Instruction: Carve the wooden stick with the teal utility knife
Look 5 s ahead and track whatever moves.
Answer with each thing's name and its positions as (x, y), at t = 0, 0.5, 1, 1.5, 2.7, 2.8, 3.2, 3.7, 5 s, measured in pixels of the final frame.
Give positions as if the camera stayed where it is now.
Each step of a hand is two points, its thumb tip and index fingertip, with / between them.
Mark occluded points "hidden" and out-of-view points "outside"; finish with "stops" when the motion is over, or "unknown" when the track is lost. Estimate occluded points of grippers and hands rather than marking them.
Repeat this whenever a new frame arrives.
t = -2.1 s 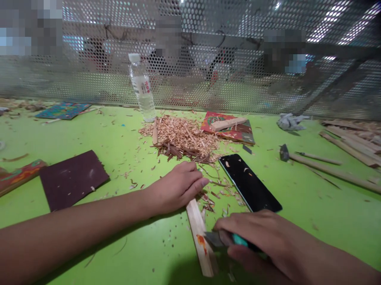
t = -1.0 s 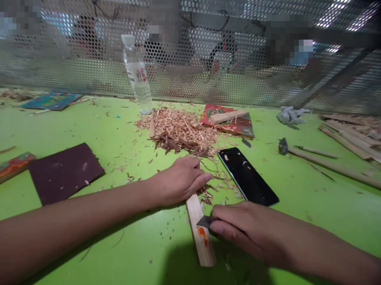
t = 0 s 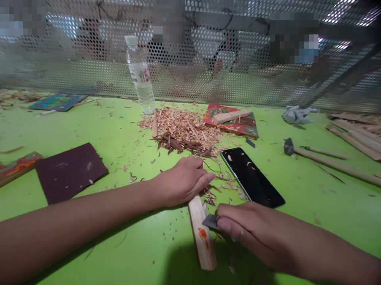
teal utility knife: (226, 226) (223, 228) (219, 230) (224, 225) (224, 228) (224, 228) (220, 230) (225, 228) (225, 230)
right hand: (215, 221)/(236, 242) (212, 225)/(230, 240) (209, 227)/(220, 245) (214, 222)/(231, 242) (217, 223)/(229, 245) (218, 224)/(230, 245) (213, 244)/(215, 258) (217, 226)/(227, 246) (215, 228)/(229, 247)

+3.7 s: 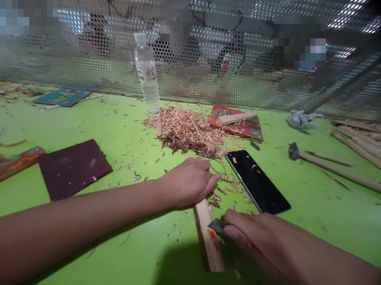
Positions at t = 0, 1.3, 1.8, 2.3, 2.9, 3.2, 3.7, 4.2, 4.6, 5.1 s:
teal utility knife: (230, 230) (230, 233) (229, 234) (229, 234) (240, 231) (239, 229) (241, 232) (245, 238) (250, 255) (247, 250)
right hand: (221, 229)/(231, 249) (219, 230)/(234, 250) (226, 241)/(229, 256) (220, 234)/(226, 257) (228, 216)/(230, 236) (221, 223)/(239, 246) (227, 228)/(235, 239) (230, 235)/(239, 248) (233, 247)/(244, 260) (237, 247)/(239, 259)

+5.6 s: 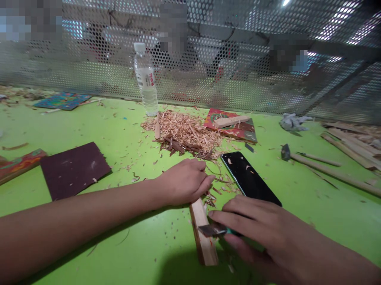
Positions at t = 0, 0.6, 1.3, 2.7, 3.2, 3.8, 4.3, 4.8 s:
teal utility knife: (231, 233) (232, 242) (235, 214) (235, 246) (233, 246) (233, 245) (230, 241) (234, 214)
black smartphone: (250, 181) (250, 181) (250, 181) (250, 181) (250, 181) (248, 178) (247, 178) (245, 174)
right hand: (229, 232)/(209, 222) (226, 251)/(220, 248) (231, 226)/(224, 211) (230, 256)/(218, 255) (225, 259)/(222, 258) (226, 260)/(221, 257) (219, 254)/(224, 254) (232, 221)/(219, 218)

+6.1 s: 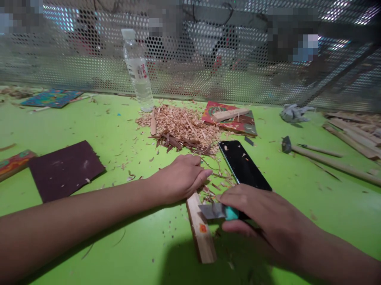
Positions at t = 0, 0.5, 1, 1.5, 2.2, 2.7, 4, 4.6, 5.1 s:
teal utility knife: (232, 213) (232, 233) (229, 228) (225, 228) (228, 230) (226, 229) (226, 231) (224, 232) (232, 224)
right hand: (229, 230)/(217, 207) (222, 238)/(232, 243) (217, 238)/(223, 235) (215, 237)/(221, 238) (220, 221)/(235, 239) (221, 224)/(236, 241) (221, 225)/(232, 243) (220, 226)/(229, 245) (220, 205)/(239, 232)

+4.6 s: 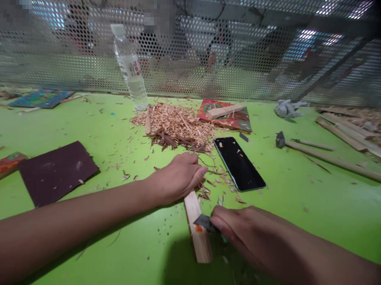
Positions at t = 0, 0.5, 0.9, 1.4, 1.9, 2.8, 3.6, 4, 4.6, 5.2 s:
teal utility knife: (219, 228) (226, 220) (224, 229) (230, 231) (223, 211) (212, 210) (218, 234) (211, 211) (217, 211) (214, 213)
right hand: (215, 222)/(224, 240) (214, 202)/(233, 228) (216, 218)/(233, 239) (216, 213)/(240, 238) (218, 214)/(208, 215) (208, 211)/(207, 218) (217, 234)/(226, 248) (205, 208)/(210, 216) (210, 209)/(214, 217) (207, 211)/(214, 219)

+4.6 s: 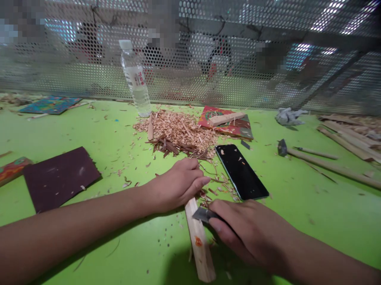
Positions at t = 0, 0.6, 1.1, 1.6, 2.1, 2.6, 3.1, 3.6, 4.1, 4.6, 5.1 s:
teal utility knife: (219, 221) (216, 223) (219, 229) (225, 225) (216, 230) (224, 224) (228, 228) (233, 222) (229, 244) (229, 242) (234, 242)
right hand: (212, 219)/(216, 228) (209, 221)/(216, 230) (218, 230)/(223, 239) (215, 219)/(221, 229) (208, 229)/(217, 235) (211, 219)/(220, 230) (208, 233)/(224, 235) (213, 225)/(228, 228) (222, 251)/(212, 249) (221, 248)/(210, 244) (225, 250)/(222, 251)

